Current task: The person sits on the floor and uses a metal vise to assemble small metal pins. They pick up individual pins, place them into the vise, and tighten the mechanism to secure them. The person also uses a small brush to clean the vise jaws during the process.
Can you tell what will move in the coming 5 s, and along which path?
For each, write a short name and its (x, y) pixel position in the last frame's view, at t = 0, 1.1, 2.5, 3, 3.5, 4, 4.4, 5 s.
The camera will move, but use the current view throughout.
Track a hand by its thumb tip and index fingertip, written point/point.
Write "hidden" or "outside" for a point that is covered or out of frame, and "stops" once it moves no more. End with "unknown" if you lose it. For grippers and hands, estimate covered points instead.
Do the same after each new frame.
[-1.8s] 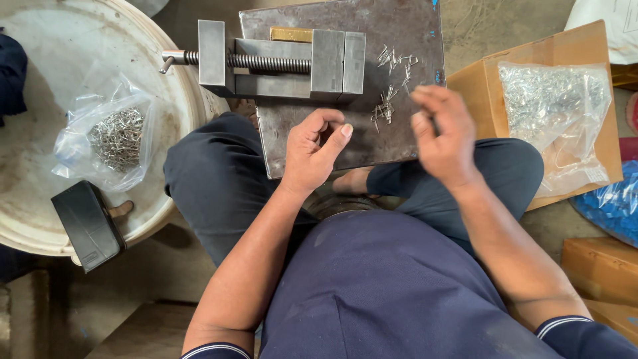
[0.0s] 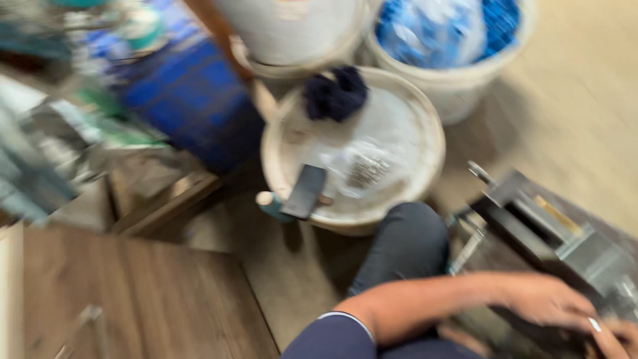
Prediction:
small metal pin: hidden (637, 297) outside outside stops
small metal pin: hidden hidden hidden hidden hidden (602, 333) (606, 336) (620, 332)
left hand: (594, 330)/(584, 330) (611, 329)/(592, 333) (614, 324)/(592, 333) (614, 329)/(591, 334) (607, 325)/(581, 320) (607, 327)/(583, 322) (607, 338)/(591, 330) (618, 339)/(602, 338)
right hand: (590, 327)/(584, 333) outside outside outside (611, 353)/(619, 349) (603, 339)/(610, 335) (613, 341)/(621, 341) (633, 341)/(636, 337)

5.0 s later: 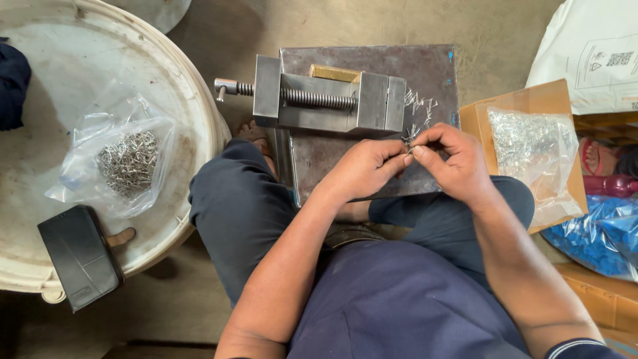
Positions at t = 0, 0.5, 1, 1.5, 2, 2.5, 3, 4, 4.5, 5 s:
small metal pin: (409, 149) (394, 87) hidden hidden hidden hidden hidden hidden hidden hidden
small metal pin: hidden hidden hidden (418, 142) (410, 146) (395, 93) hidden hidden hidden hidden
small metal pin: hidden hidden hidden hidden hidden hidden hidden (409, 144) (409, 141) (391, 93)
left hand: (411, 158)/(404, 163) (413, 159)/(405, 162) (401, 151)/(398, 154) (401, 152)/(398, 155) (405, 151)/(400, 159) (412, 158)/(404, 160) (409, 155)/(402, 156) (409, 154)/(404, 150) (407, 152)/(405, 152) (411, 157)/(402, 157)
right hand: (418, 147)/(418, 142) (402, 83)/(406, 79) (437, 115)/(436, 105) (421, 148)/(425, 145) (416, 151)/(413, 147) (405, 94)/(409, 89) (406, 98)/(405, 88) (415, 143)/(418, 141) (416, 136)/(417, 132) (399, 91)/(401, 88)

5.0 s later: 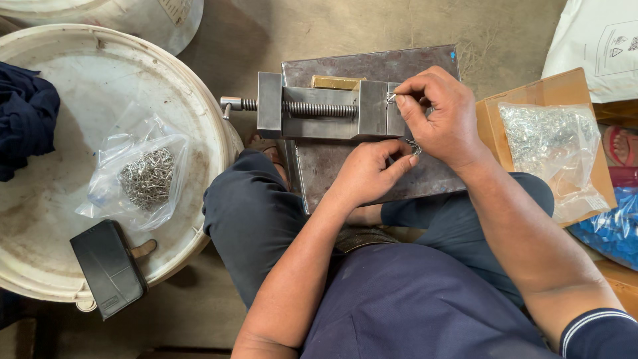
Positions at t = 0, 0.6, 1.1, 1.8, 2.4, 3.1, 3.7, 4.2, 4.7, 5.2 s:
small metal pin: hidden hidden (418, 126) (411, 144) (391, 95) hidden hidden hidden hidden hidden
small metal pin: hidden hidden hidden hidden hidden hidden (414, 140) (410, 146) (411, 148) (394, 94)
left hand: (416, 160)/(408, 160) (406, 154)/(404, 152) (409, 155)/(406, 154) (409, 153)/(408, 153) (415, 157)/(410, 154) (410, 155)/(407, 150) (413, 151)/(412, 146) (409, 152)/(402, 156) stops
right hand: (400, 95)/(402, 91) (433, 130)/(433, 124) (424, 127)/(428, 122) (417, 146)/(418, 141) (397, 94)/(399, 91) (429, 123)/(431, 117) (419, 135)/(423, 135) (418, 144)/(422, 143) (419, 148)/(421, 144) (403, 92)/(408, 88)

